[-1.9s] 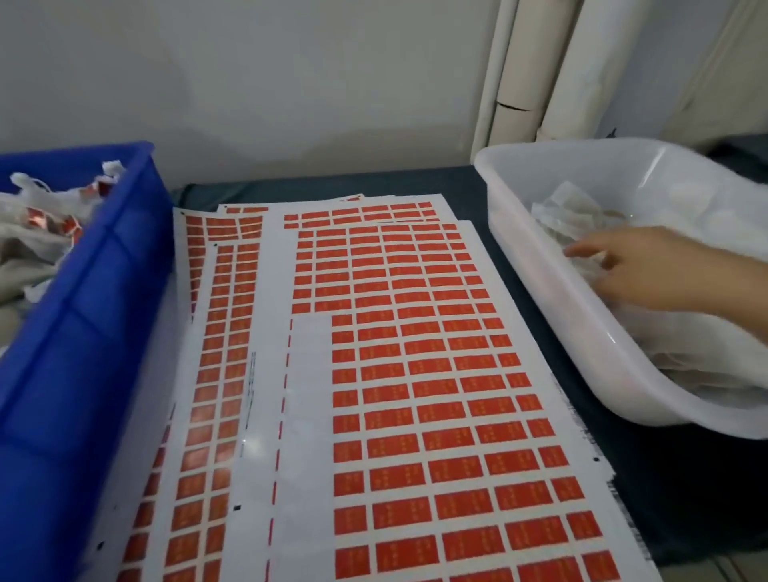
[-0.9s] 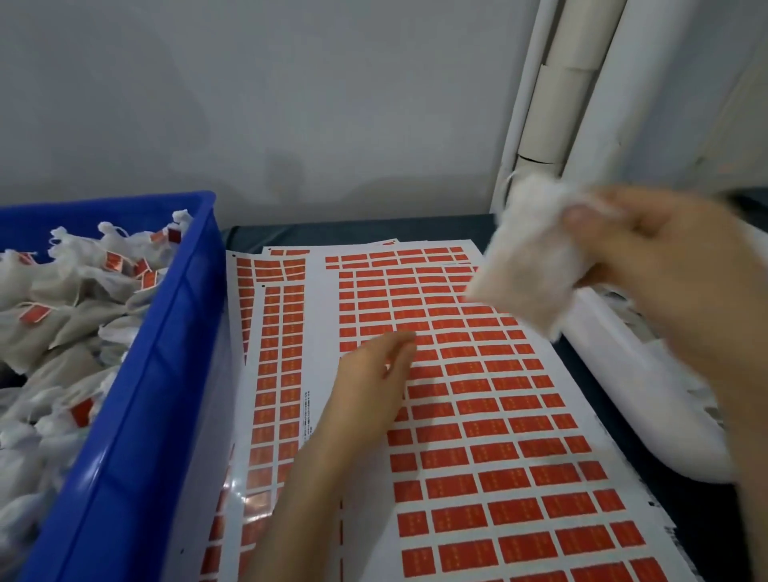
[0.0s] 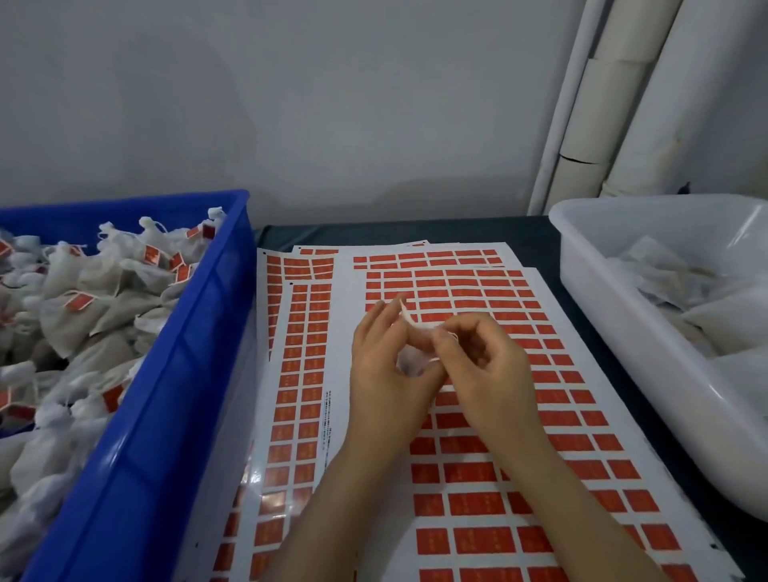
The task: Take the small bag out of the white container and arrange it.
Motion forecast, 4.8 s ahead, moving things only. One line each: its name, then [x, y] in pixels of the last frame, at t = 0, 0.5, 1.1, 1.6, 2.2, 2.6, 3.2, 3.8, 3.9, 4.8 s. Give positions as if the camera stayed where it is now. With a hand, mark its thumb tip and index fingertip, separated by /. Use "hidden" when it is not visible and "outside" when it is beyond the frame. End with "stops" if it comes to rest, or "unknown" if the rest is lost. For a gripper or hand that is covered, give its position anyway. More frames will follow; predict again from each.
small white drawstring bag: [416, 355] [428, 368] [416, 368] [410, 367] [401, 361] [395, 365] [405, 369] [413, 366] [410, 367] [401, 355]
left hand: [453, 343]/[449, 342] [476, 371]/[445, 315] [438, 330]/[435, 316] [426, 334]/[424, 336] [387, 326]/[413, 328] [392, 331]/[401, 363] [411, 354]/[412, 349] [390, 352]/[396, 364] [393, 355]/[393, 360] [399, 344]/[407, 341]
right hand: [431, 329]/[433, 330] [447, 343]/[432, 337] [446, 342]/[440, 335] [483, 322]/[485, 333] [425, 360]/[421, 363] [393, 396]/[391, 401] [405, 383]/[406, 383] [421, 378]/[426, 368] [421, 377]/[426, 365] [421, 368]/[420, 357]

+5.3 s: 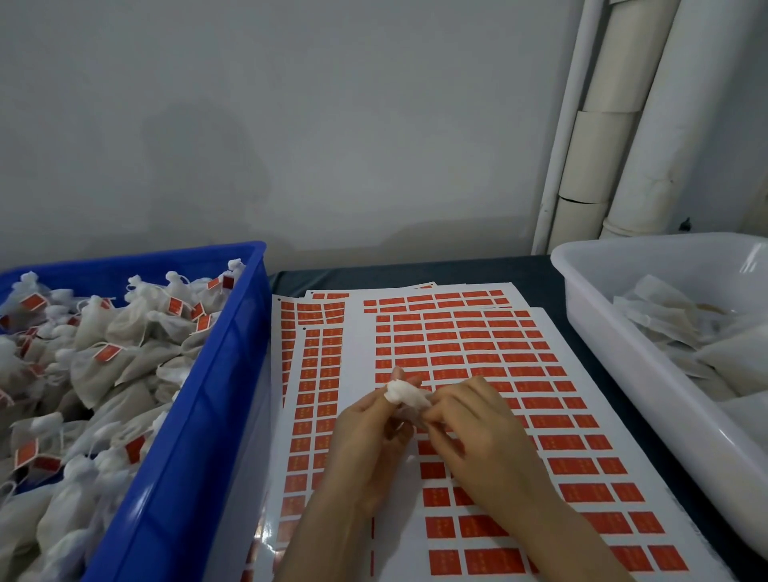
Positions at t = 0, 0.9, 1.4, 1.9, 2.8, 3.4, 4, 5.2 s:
small white drawstring bag: [409, 402] [436, 442] [439, 436] [434, 430] [442, 458] [441, 445] [443, 464] [408, 478]
left hand: [408, 388]/[422, 383] [439, 399]/[445, 409] [438, 397]/[447, 402] [428, 380]/[440, 392] [413, 369]/[451, 385] [468, 421]/[454, 391] [476, 443]/[464, 409] [381, 396]/[373, 392]
right hand: [426, 429]/[424, 417] [445, 403]/[437, 397] [443, 396]/[438, 374] [433, 400]/[438, 371] [456, 382]/[453, 388] [486, 386]/[487, 392] [502, 352]/[483, 375] [400, 419]/[433, 355]

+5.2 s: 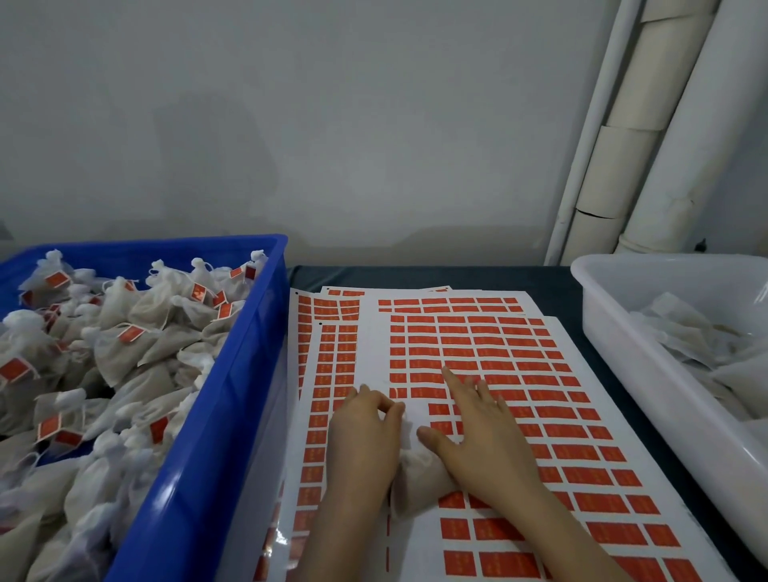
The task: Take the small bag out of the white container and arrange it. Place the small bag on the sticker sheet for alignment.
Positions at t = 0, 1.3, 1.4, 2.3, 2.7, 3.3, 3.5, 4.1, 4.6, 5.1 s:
small white drawstring bag: [420, 478] [409, 453] [410, 453] [416, 457] [414, 455] [413, 460] [422, 466] [436, 485] stops
red sticker sheet: [493, 432] [488, 409] [486, 408] [497, 413] [487, 415] [489, 424] stops
red sticker label: hidden [421, 362] [421, 362] [429, 366] [447, 367] [477, 343] [474, 369] [429, 375] [436, 375] [441, 370]
left hand: [397, 394]/[388, 391] [393, 362]/[397, 352] [395, 363]/[400, 354] [402, 366]/[404, 356] [391, 357]/[392, 361] [406, 361]/[404, 351] [416, 361]/[420, 360] [433, 370]/[450, 365] [429, 372]/[448, 369] [444, 377]/[457, 367]
right hand: [415, 419]/[450, 358] [401, 376]/[413, 344] [399, 380]/[412, 345] [422, 372]/[421, 360] [461, 360]/[458, 363] [472, 353]/[483, 346] [478, 350]/[475, 352] [434, 368]/[451, 335] [434, 369]/[451, 338] [442, 363]/[454, 345]

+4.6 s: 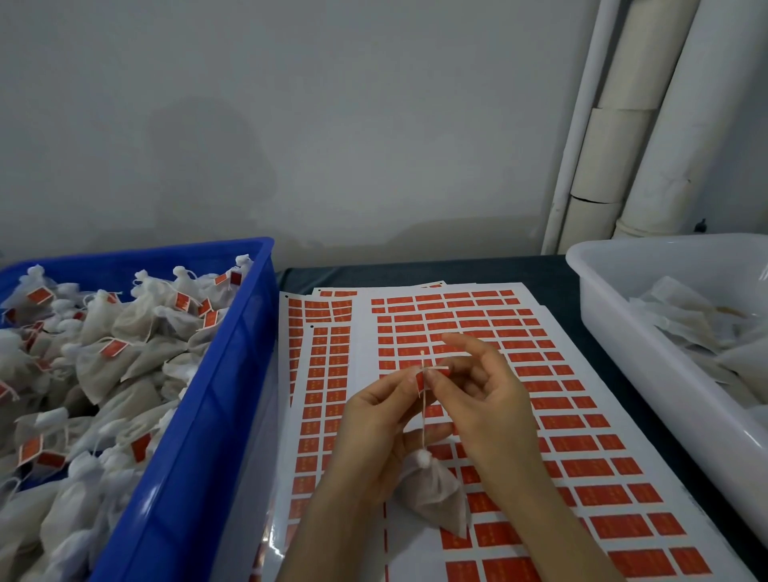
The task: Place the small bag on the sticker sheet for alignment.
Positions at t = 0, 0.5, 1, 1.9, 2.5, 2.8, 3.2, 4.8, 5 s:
small white drawstring bag: [432, 492] [433, 490] [427, 477] [425, 469] [426, 470] [427, 471] [425, 470] [340, 403] [196, 377]
left hand: [421, 374]/[441, 369] [436, 378]/[450, 367] [422, 369]/[396, 362] [412, 365]/[420, 355] stops
right hand: [425, 370]/[441, 338] [433, 364]/[444, 345] [433, 366]/[434, 369] [431, 366]/[454, 338] [433, 368]/[461, 346] [430, 368]/[442, 359] [430, 369]/[431, 368] [345, 365]/[339, 352] [200, 340]/[214, 331]

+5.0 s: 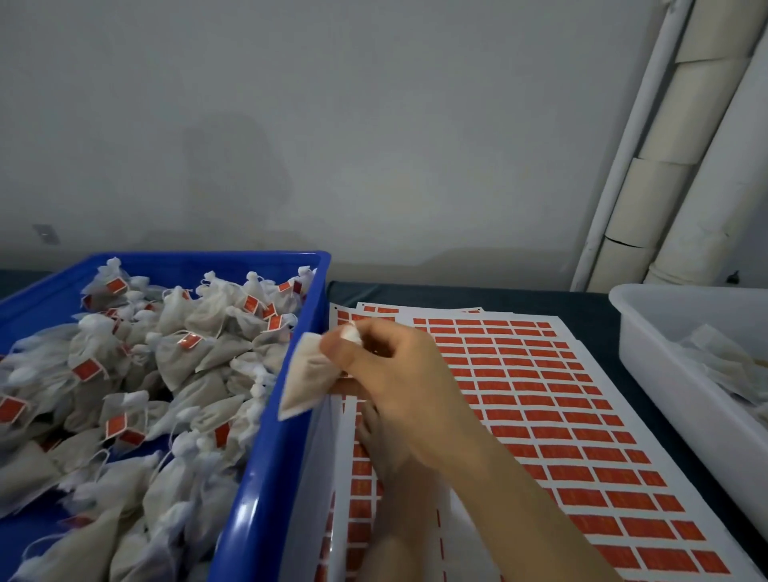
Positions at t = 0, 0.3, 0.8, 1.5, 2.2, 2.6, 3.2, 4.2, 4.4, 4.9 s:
small white drawstring bag: [312, 373] [234, 407] hidden hidden hidden hidden hidden hidden hidden hidden
red sticker sheet: [534, 446] [532, 447] [529, 448] [513, 462] stops
small white drawstring bag: hidden hidden hidden hidden outside outside outside [481, 413] [489, 422] [500, 446]
right hand: [319, 341]/[326, 335] [228, 368]/[238, 375] [472, 356]/[459, 342] outside/[751, 427] outside outside outside [504, 410]/[498, 410] [531, 401]/[521, 397] [518, 400]/[518, 400]

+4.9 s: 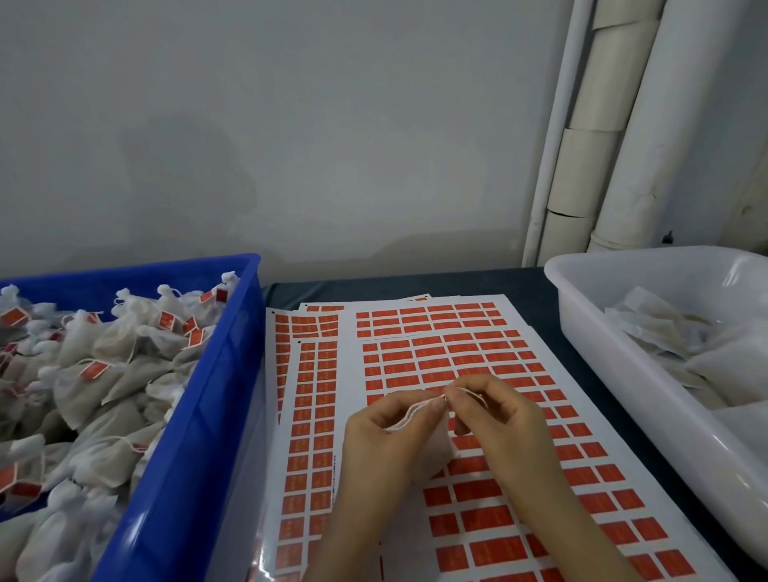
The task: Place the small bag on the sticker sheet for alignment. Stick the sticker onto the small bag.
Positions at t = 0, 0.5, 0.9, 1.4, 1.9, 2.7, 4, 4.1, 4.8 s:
small white drawstring bag: [430, 442] [420, 435] [416, 429] [421, 423] [411, 416] [415, 430] [427, 447] [430, 449] [441, 451]
left hand: [446, 391]/[450, 384] [438, 399]/[439, 409] [444, 419]/[438, 401] [431, 421]/[441, 428] [413, 386]/[424, 407] [413, 411]/[414, 384] [419, 399]/[434, 422] [423, 400]/[436, 426] [447, 415]/[457, 422]
right hand: [446, 389]/[444, 391] [482, 372]/[475, 386] [438, 405]/[436, 395] [438, 406]/[445, 416] [415, 430]/[422, 437] [412, 437]/[418, 440] [441, 407]/[440, 414] [442, 413]/[440, 413] [442, 413]/[442, 399]

